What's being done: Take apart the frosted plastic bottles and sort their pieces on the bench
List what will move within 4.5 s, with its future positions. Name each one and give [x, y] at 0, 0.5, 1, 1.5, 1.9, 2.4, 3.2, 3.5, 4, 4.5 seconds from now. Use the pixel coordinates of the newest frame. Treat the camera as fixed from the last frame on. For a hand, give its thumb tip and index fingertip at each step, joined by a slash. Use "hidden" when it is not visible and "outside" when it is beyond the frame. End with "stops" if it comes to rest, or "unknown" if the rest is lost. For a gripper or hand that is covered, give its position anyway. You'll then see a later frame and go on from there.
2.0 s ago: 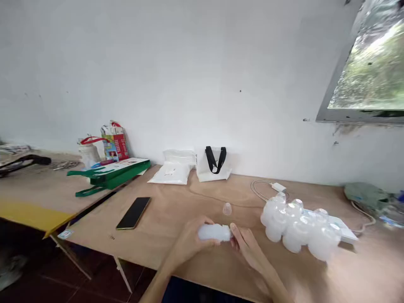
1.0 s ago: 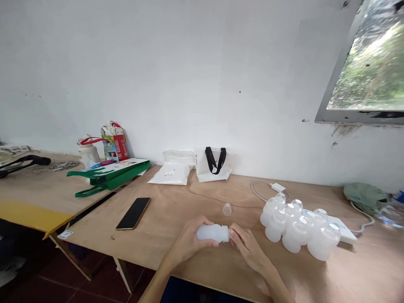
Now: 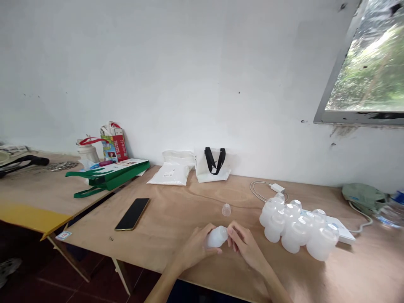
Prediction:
frosted plastic bottle: [217, 237] [211, 228] [212, 227] [202, 223] [204, 227] [205, 224] [210, 232] [216, 233] [217, 233] [221, 226]
clear dome cap: [226, 210] [226, 210] [226, 210] [228, 210] [221, 220] [230, 210] [226, 226] [228, 228] [225, 222] [222, 216]
translucent screw ring: [220, 223] [213, 215] [216, 215] [210, 217] [214, 224] [214, 220] hidden hidden hidden hidden
clear nozzle insert: hidden [214, 207] [218, 208] [215, 213] [217, 215] [219, 216] hidden hidden hidden hidden
left hand: [223, 251]/[218, 236] [216, 231]/[215, 222] [216, 232]/[216, 222] [206, 228]/[204, 223] [211, 234]/[209, 226] [210, 230]/[207, 226] [218, 241]/[216, 230] [223, 242]/[221, 230] [223, 239]/[219, 227] [224, 237]/[227, 226]
right hand: [228, 228]/[230, 242] [221, 238]/[216, 235] [229, 220]/[223, 206] [228, 212]/[227, 206] [218, 226]/[217, 218] [228, 210]/[226, 206] [217, 224]/[221, 226] [224, 218]/[229, 227] [222, 216]/[226, 225] [217, 233]/[222, 217]

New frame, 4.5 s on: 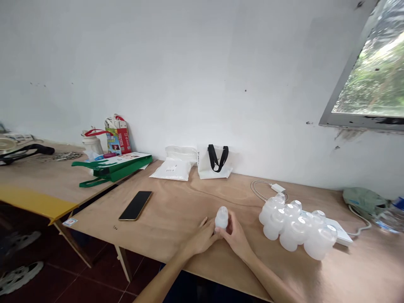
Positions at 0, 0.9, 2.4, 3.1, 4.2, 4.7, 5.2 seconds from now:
frosted plastic bottle: [221, 221] [258, 204] [258, 204] [258, 204] [260, 200] [255, 199] [221, 187]
clear dome cap: [223, 212] [261, 194] [261, 194] [261, 194] [261, 192] [253, 189] [211, 180]
left hand: [224, 231]/[227, 221] [249, 212]/[251, 206] [218, 208]/[223, 205] [231, 209]/[236, 204] [265, 200]/[267, 191] [258, 200]/[256, 191] [217, 181]/[207, 174]
right hand: [217, 227]/[222, 213] [240, 242]/[236, 244] [221, 211]/[215, 206] [224, 212]/[217, 209] unknown

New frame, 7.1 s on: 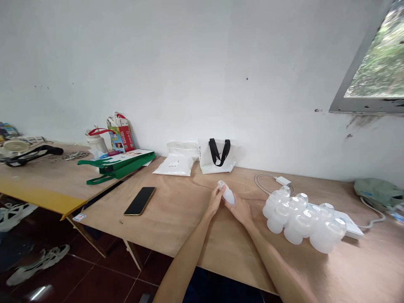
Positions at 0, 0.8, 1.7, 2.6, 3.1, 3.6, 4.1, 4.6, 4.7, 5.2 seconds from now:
frosted plastic bottle: [228, 195] [227, 207] [226, 207] [226, 210] [229, 198] [234, 195] [235, 194] [224, 200] stops
clear dome cap: [222, 185] [224, 194] [222, 193] [195, 184] [200, 187] [213, 194] [211, 190] [206, 189] stops
translucent screw ring: hidden hidden hidden [221, 200] [228, 190] [236, 187] [237, 186] [219, 194] stops
clear nozzle insert: hidden hidden hidden [218, 194] [228, 185] [237, 182] [238, 181] hidden hidden hidden
left hand: [226, 186]/[226, 190] [224, 185]/[228, 191] [222, 185]/[224, 191] [195, 178]/[197, 183] [203, 188]/[202, 185] [218, 198]/[216, 188] [215, 193]/[212, 188] [219, 193]/[220, 189] [219, 193]/[221, 191] [218, 191]/[217, 197]
right hand: [224, 201]/[229, 197] [220, 199]/[219, 197] [220, 196]/[218, 201] [220, 204]/[221, 207] [224, 198]/[228, 193] [230, 193]/[235, 189] [231, 193]/[235, 189] [223, 203]/[222, 192] stops

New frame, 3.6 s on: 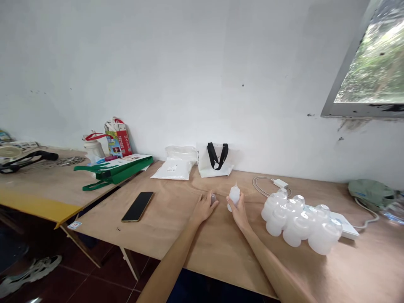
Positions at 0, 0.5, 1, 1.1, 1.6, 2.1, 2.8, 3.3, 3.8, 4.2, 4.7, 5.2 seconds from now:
frosted plastic bottle: [234, 198] [235, 197] [224, 203] [225, 203] [223, 203] [224, 203] [232, 197] [225, 203] [226, 202] [225, 203] [226, 201] [232, 196]
clear dome cap: [213, 198] [211, 193] [206, 192] stops
translucent screw ring: [235, 190] [236, 189] [218, 197] [219, 197] [217, 199] [217, 198] [215, 200] [217, 200] [216, 200] [215, 200] [214, 200] [205, 201]
clear nozzle insert: [236, 185] [237, 184] hidden hidden hidden hidden hidden hidden hidden hidden [212, 214] [212, 214]
left hand: [218, 202]/[215, 191] [214, 196]/[211, 192] [218, 197]/[220, 192] [218, 196]/[220, 194] [217, 194]/[216, 201] [216, 195]/[218, 198] [219, 201]/[219, 200] [222, 201]/[223, 194] [223, 201]/[221, 197] [222, 200]/[219, 200] [221, 199]/[218, 202] [211, 200]/[206, 204]
right hand: [229, 196]/[234, 192] [230, 197]/[234, 192] [222, 206]/[221, 196] [223, 207]/[221, 196] [222, 207]/[220, 198] [220, 206]/[221, 198] [228, 199]/[231, 193] [222, 206]/[221, 197] [225, 205]/[222, 197] [224, 206]/[222, 197] [225, 205]/[223, 196] [230, 200]/[232, 191]

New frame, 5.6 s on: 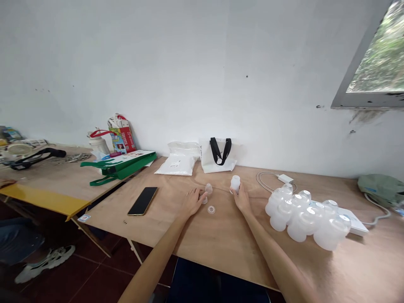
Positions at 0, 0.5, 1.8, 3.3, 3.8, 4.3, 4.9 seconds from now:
frosted plastic bottle: [235, 184] [218, 179] stops
clear dome cap: [208, 189] [216, 192] [237, 194] stops
frosted plastic bottle: [280, 217] [280, 217] [278, 217] [222, 211] [223, 208] [227, 208] [226, 216]
clear dome cap: [286, 203] [286, 203] hidden [235, 209] [233, 205] [219, 199] [218, 214]
left hand: [206, 193]/[204, 192] [212, 191]/[216, 191] [223, 204]/[226, 196] [228, 220]/[226, 206] [228, 215]/[225, 203] [224, 208]/[221, 198] [228, 223]/[222, 216]
right hand: [232, 188]/[234, 183] [222, 193]/[220, 185] [276, 206]/[268, 196] [225, 207]/[229, 208] [226, 204]/[228, 202] [227, 216]/[225, 206] [227, 222]/[226, 215]

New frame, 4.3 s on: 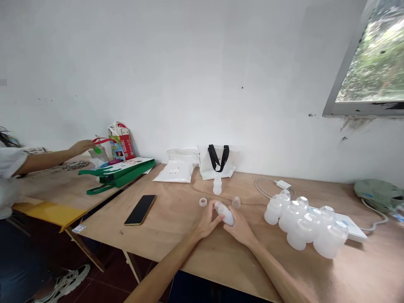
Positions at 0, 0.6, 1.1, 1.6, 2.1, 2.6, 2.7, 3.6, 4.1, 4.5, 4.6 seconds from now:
frosted plastic bottle: [226, 215] [225, 224] [227, 225] [226, 220] [227, 223] [239, 213] [238, 212] [249, 207] [247, 207] [242, 218] [242, 217]
clear dome cap: [218, 206] [217, 223] [218, 221] [217, 216] [216, 219] [197, 200] [200, 200] [236, 198] [239, 196] stops
left hand: [223, 215]/[220, 205] [227, 232]/[221, 224] [226, 222]/[217, 227] [225, 222]/[222, 215] [224, 220]/[222, 218] [202, 200]/[196, 195] [206, 201]/[202, 195] [242, 202]/[244, 197] [239, 198]/[241, 193] [237, 200]/[240, 201] [237, 201]/[239, 201]
right hand: [227, 224]/[224, 214] [226, 231]/[226, 223] [227, 227]/[222, 218] [224, 223]/[223, 212] [223, 224]/[222, 214] [233, 214]/[235, 206] [233, 212]/[235, 205] [244, 203]/[246, 201] [243, 203]/[244, 203] [237, 208]/[234, 202] [237, 208]/[234, 202]

